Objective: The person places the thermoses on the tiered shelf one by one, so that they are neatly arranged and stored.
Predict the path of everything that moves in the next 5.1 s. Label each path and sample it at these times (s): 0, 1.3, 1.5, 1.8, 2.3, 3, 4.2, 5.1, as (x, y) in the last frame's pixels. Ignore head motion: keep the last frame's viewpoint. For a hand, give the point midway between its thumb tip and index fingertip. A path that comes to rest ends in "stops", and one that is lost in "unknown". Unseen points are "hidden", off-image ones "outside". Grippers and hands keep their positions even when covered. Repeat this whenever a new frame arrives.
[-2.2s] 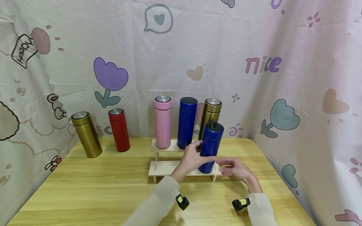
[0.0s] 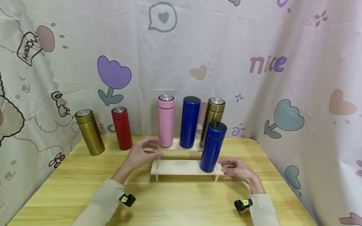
red thermos: (122, 129) (122, 129) (122, 129) (122, 129) (122, 129) (122, 128) (124, 129) (129, 127)
left hand: (157, 148) (123, 139) (118, 136) (114, 134) (111, 128) (115, 127) (117, 129) (124, 128)

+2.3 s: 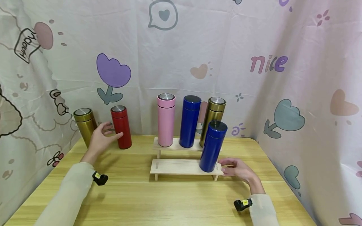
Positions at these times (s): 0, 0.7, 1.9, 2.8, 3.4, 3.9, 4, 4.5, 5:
red thermos: (121, 127) (122, 127) (123, 128) (129, 127) (133, 131) (134, 133) (134, 133) (138, 134) (142, 136)
left hand: (111, 127) (114, 126) (116, 128) (124, 127) (128, 132) (129, 134) (130, 134) (133, 135) (138, 137)

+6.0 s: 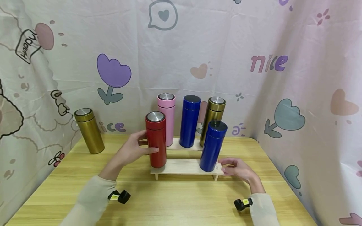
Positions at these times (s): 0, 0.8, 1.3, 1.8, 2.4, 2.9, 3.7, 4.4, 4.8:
red thermos: (157, 140) (170, 142) (178, 143) (183, 144) (187, 145) stops
left hand: (152, 142) (165, 144) (174, 146) (179, 146) (183, 148) (184, 148) (185, 147) (184, 146) (181, 146)

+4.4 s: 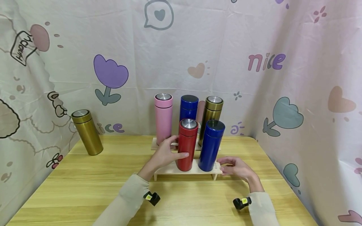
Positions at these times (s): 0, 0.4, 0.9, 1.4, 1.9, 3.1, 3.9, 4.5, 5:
left hand: (182, 146) (179, 146) (173, 147) (161, 149) (146, 148) (98, 145) (77, 138) (82, 136) (82, 135)

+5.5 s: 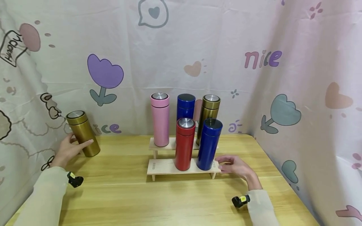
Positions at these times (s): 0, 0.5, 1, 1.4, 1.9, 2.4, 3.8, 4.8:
gold thermos: (83, 133) (83, 133) (84, 130) (88, 132) (94, 132) (102, 134) (135, 137) (149, 140)
left hand: (77, 136) (79, 136) (83, 135) (88, 137) (93, 137) (101, 139) (135, 143) (150, 147)

